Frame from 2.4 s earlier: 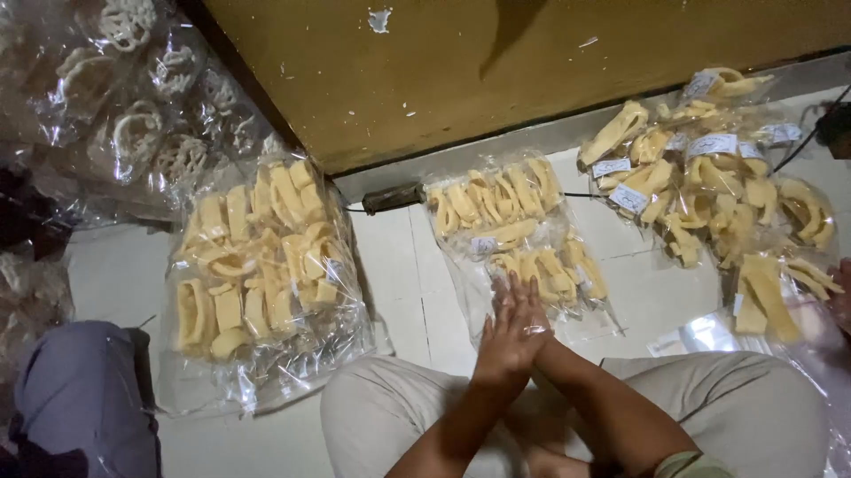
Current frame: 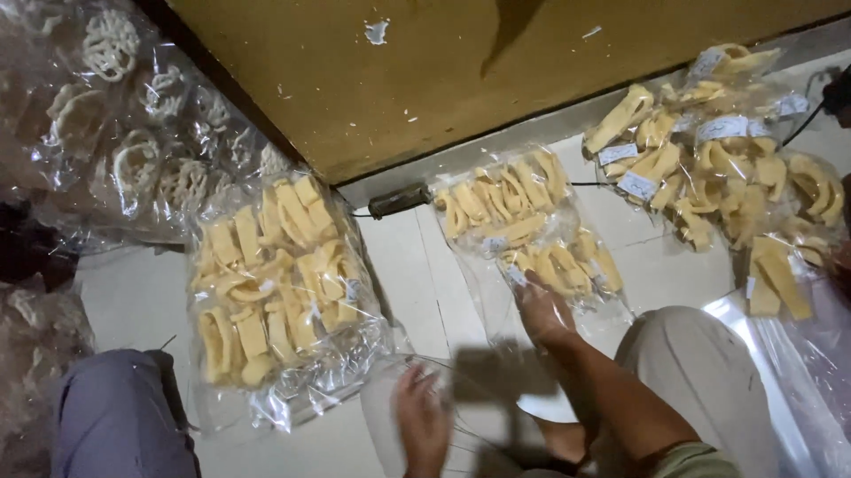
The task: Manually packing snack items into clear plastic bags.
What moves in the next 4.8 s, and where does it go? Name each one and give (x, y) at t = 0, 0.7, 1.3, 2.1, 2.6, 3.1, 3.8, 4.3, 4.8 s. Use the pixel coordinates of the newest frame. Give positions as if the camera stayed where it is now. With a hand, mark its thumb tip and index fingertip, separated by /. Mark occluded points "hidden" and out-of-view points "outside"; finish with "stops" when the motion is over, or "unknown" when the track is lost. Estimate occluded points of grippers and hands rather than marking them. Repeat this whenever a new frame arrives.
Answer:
large clear bag of yellow snack packets: (528, 242) (525, 244) (520, 252) (511, 252) (518, 239) stops
small labeled yellow snack packet: (774, 276) (774, 276) (774, 276) (752, 266) (532, 349) (524, 384) (531, 436) (542, 428) (494, 385)
left hand: (441, 403)/(418, 375) (489, 364)/(484, 344) (500, 370)/(471, 336) (487, 369)/(490, 366) (530, 353)/(511, 325) (511, 361)/(495, 326) (533, 382)/(526, 355) (509, 367)/(526, 355) (462, 351)/(519, 351)
right hand: (519, 293)/(525, 285) (505, 319)/(495, 294) (548, 371)/(536, 359) (724, 298)/(769, 287) (530, 395)/(553, 342) (546, 420)/(536, 397) (560, 357)/(557, 353) (577, 346)/(575, 348) (537, 465)/(542, 459)

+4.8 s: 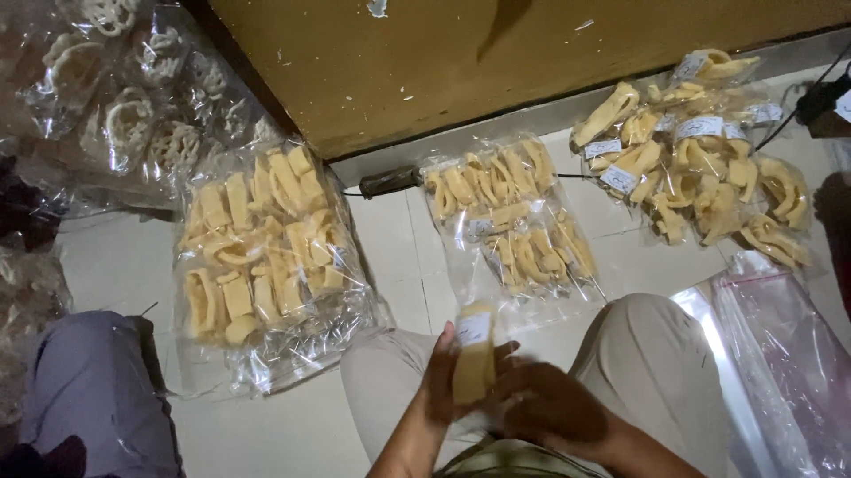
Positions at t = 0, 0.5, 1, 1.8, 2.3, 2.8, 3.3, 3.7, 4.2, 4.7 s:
small labeled yellow snack packet: (473, 353) (445, 357) (440, 359) (452, 331) (481, 350) (496, 366) (491, 351) (490, 346) (574, 320) (534, 321)
small labeled yellow snack packet: (709, 149) (709, 149) (709, 149) (536, 290) (512, 327) (515, 337) (519, 334) (504, 358) (582, 323) (549, 318)
left hand: (445, 325)/(500, 329) (439, 348)/(452, 346) (434, 356)/(458, 347) (448, 323)/(476, 299) (494, 379)/(495, 332) (515, 411)/(511, 322) (509, 377)/(513, 344) (508, 362)/(467, 301) (482, 344)/(486, 332) (461, 327)/(468, 304)
right hand: (507, 427)/(513, 422) (606, 270)/(612, 255) (616, 258)/(640, 242) (577, 343)/(575, 324) (588, 353)/(587, 344) (552, 302)/(547, 298) (546, 327)/(538, 290) (512, 404)/(515, 317) (597, 347)/(592, 294) (524, 319)/(509, 289)

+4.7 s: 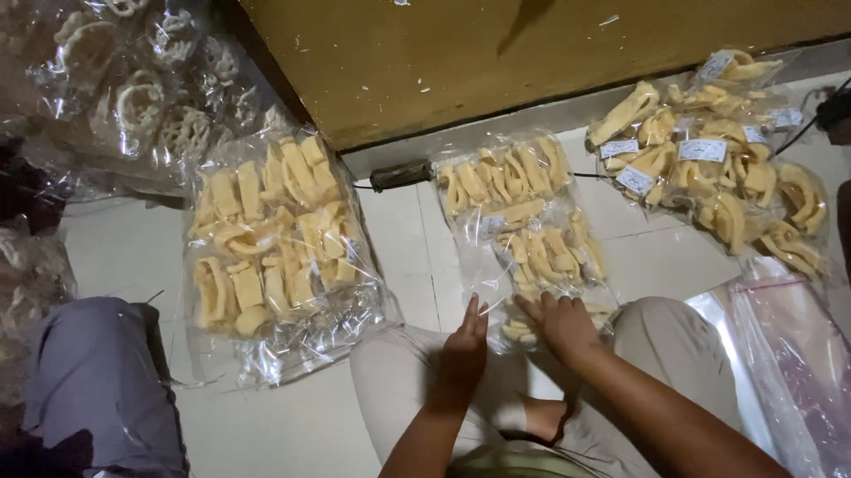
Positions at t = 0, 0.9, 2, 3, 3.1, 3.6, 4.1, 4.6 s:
small labeled yellow snack packet: (548, 327) (543, 336) (499, 304) (504, 316) (507, 317) (494, 304) (501, 297) (485, 287)
small labeled yellow snack packet: (565, 325) (556, 343) (515, 302) (518, 316) (519, 318) (516, 308) (520, 300) (512, 286)
left hand: (472, 331)/(480, 307) (481, 322)/(479, 326) (488, 329)/(488, 304) (488, 296)/(455, 290) (495, 298)/(461, 288) (509, 301)/(463, 271) (522, 296)/(520, 278) (509, 309)/(504, 289)
right hand: (535, 323)/(521, 292) (544, 348)/(566, 314) (492, 333)/(521, 286) (514, 344)/(517, 308) (510, 342)/(511, 313) (513, 337)/(513, 310) (513, 346)/(518, 318) (515, 320)/(528, 303)

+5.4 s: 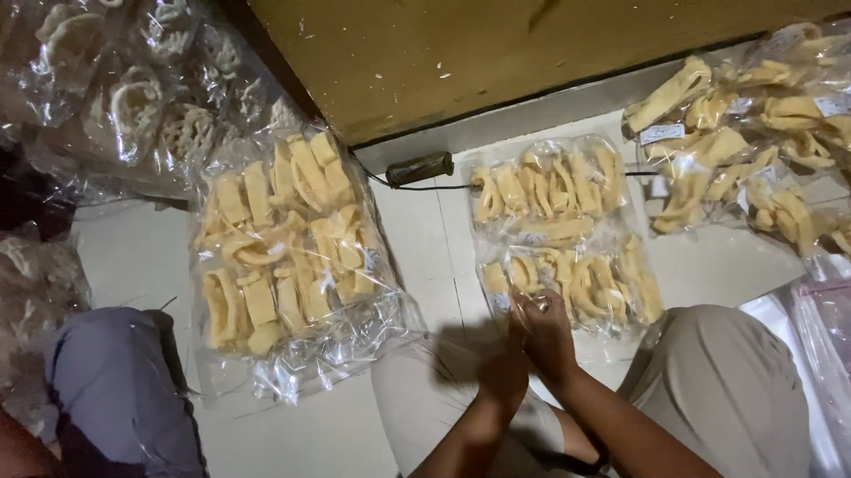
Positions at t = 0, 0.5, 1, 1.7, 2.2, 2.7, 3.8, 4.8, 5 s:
left hand: (520, 344)/(514, 314) (494, 299)/(477, 295) (502, 301)/(482, 290) (499, 304)/(482, 296) (504, 316)/(485, 302) (505, 313)/(499, 298) (507, 315)/(499, 298) (508, 316)/(492, 298) (511, 313)/(491, 297)
right hand: (521, 316)/(515, 296) (527, 360)/(550, 306) (527, 353)/(553, 305) (526, 367)/(524, 359) (512, 354)/(507, 348) (511, 339)/(516, 311) (521, 366)/(530, 336) (512, 344)/(513, 329) (529, 373)/(532, 337)

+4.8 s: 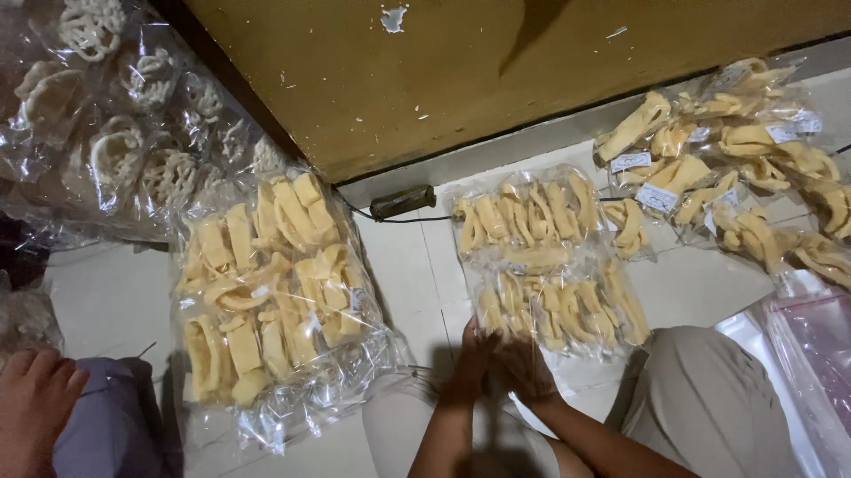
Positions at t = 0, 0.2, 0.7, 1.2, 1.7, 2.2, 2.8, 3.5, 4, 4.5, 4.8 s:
left hand: (498, 333)/(482, 316) (500, 330)/(480, 315) (501, 340)/(489, 320) (498, 340)/(478, 323) (497, 337)/(480, 322) (495, 335)/(484, 318) (491, 335)/(480, 319) (491, 335)/(481, 320) (492, 334)/(478, 321) (487, 339)/(470, 326) (484, 343)/(466, 328)
right hand: (503, 361)/(503, 346) (521, 389)/(522, 353) (532, 366)/(525, 361) (511, 380)/(513, 374) (532, 360)/(527, 348) (522, 385)/(542, 352) (522, 384)/(538, 364) (519, 381)/(514, 373) (523, 382)/(513, 382) (509, 384)/(507, 368) (568, 411)/(555, 405)

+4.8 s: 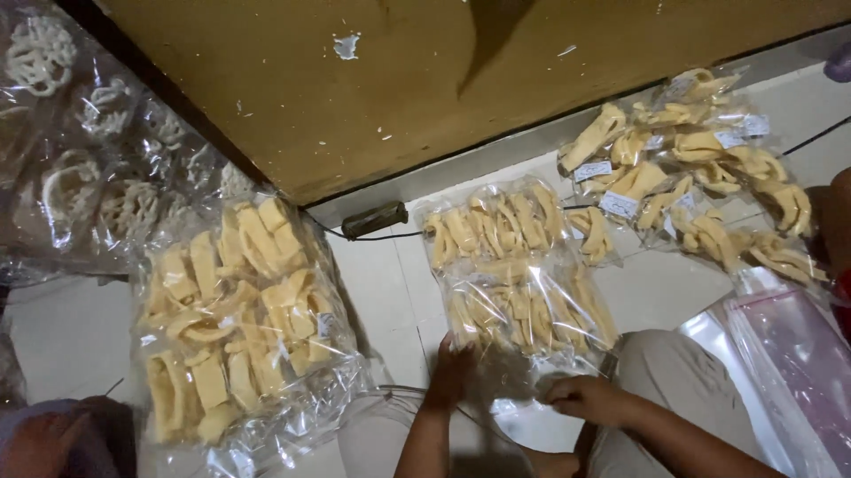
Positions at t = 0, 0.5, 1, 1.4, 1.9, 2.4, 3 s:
large clear bag of yellow snack packets: (512, 276) (510, 276) (507, 272) (501, 275) (515, 277) (382, 262) (235, 297)
left hand: (471, 350)/(454, 336) (465, 342)/(452, 332) (490, 368)/(440, 334) (498, 380)/(443, 331) (484, 359)/(449, 298) (346, 463)/(285, 370) (204, 448)/(137, 406)
right hand: (557, 413)/(544, 409) (532, 382)/(515, 365) (589, 329)/(603, 286) (576, 356)/(584, 286) (600, 318)/(594, 246) (527, 355)/(516, 225) (308, 375)/(310, 271)

